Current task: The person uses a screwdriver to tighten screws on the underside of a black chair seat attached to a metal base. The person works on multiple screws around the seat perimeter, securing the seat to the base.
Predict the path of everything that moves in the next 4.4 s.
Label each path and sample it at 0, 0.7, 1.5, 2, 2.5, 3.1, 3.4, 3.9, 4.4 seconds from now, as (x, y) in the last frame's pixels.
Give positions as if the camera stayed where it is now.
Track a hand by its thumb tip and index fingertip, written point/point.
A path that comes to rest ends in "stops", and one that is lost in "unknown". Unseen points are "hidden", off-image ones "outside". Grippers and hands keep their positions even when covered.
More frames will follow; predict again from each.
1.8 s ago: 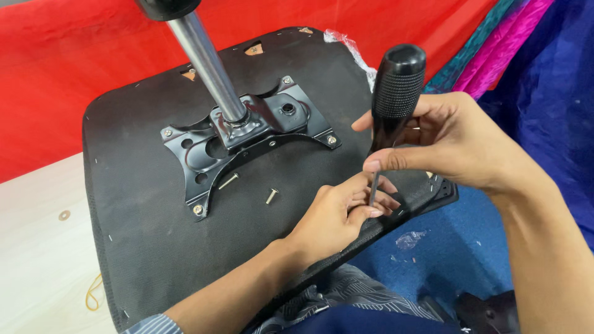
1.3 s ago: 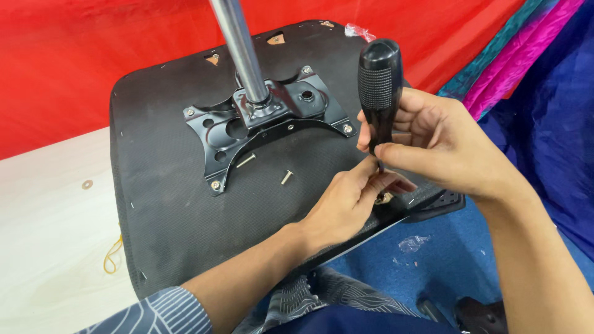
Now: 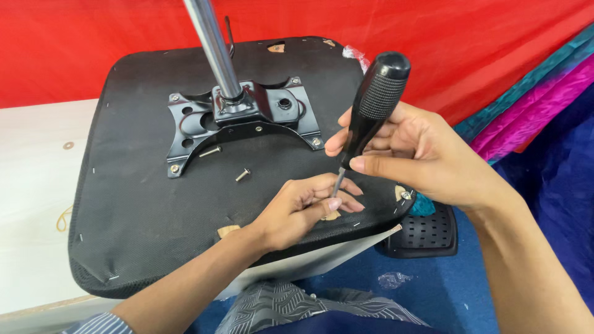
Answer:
black-handled screwdriver: (368, 116) (352, 119) (371, 103) (372, 107) (393, 118) (385, 128) (388, 129) (381, 135) (397, 150)
short silver screw: hidden (328, 217) hidden hidden (323, 205) (324, 209) (324, 212) (325, 216) hidden
left hand: (341, 204)/(356, 196) (342, 209)/(358, 205) (338, 202)/(348, 190) (334, 206)/(341, 201) (333, 205)/(345, 210) (338, 217)/(350, 212) (341, 216)/(355, 218) (331, 208)/(346, 204) (333, 215)/(350, 195)
right hand: (360, 164)/(344, 127) (350, 161)/(335, 122) (354, 144)/(346, 116) (356, 153)/(339, 112) (370, 162)/(358, 104) (361, 174)/(355, 126) (363, 173)/(354, 103) (348, 175)/(341, 126) (363, 200)/(338, 153)

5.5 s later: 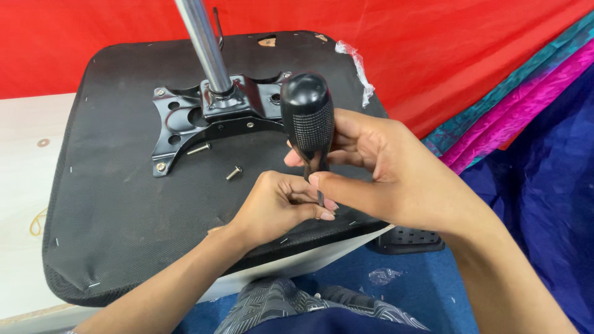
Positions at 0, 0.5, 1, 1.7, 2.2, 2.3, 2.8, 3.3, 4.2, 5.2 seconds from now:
black-handled screwdriver: (311, 135) (337, 121) (340, 115) (355, 117) (352, 118) (353, 121) (359, 121) (360, 119) (350, 112) (329, 118)
short silver screw: hidden (329, 212) (320, 204) hidden hidden hidden (323, 212) (328, 211) hidden (326, 206)
left hand: (326, 213)/(331, 206) (325, 214)/(333, 197) (329, 215)/(330, 197) (329, 216)/(329, 200) (328, 215)/(333, 200) (328, 214)/(332, 202) (333, 227)/(330, 209) (335, 223)/(334, 206) (334, 219)/(331, 212) (328, 215)/(332, 199)
right hand: (314, 191)/(300, 160) (328, 171)/(315, 135) (327, 162)/(322, 124) (334, 164)/(348, 95) (323, 162)/(332, 119) (326, 166)/(334, 114) (334, 162)/(343, 107) (335, 165)/(338, 115) (333, 153)/(334, 104) (316, 160)/(322, 110)

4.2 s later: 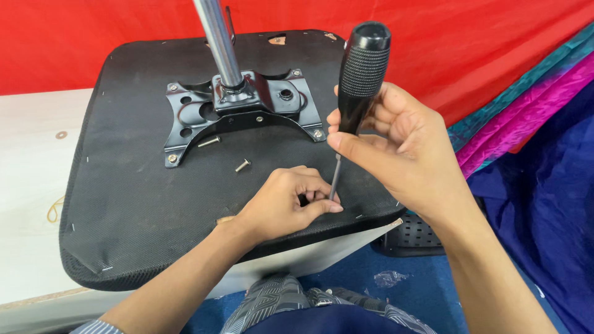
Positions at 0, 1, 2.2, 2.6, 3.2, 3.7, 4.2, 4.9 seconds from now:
black-handled screwdriver: (354, 102) (334, 108) (356, 109) (414, 96) (493, 111) (485, 103) (492, 100) (505, 106)
short silver screw: hidden (329, 199) (331, 214) (310, 188) (280, 153) stops
left hand: (337, 210)/(335, 204) (331, 207)/(336, 192) (323, 214)/(327, 217) (300, 180)/(302, 177) (367, 171)/(378, 165) (401, 158)/(430, 151) (411, 188)/(421, 168) (418, 182)/(436, 162)
right hand: (337, 142)/(339, 95) (320, 149)/(327, 101) (348, 122)/(353, 93) (405, 99)/(402, 87) (569, 91)/(482, 129) (559, 75)/(464, 122) (570, 86)/(477, 132) (528, 101)/(482, 149)

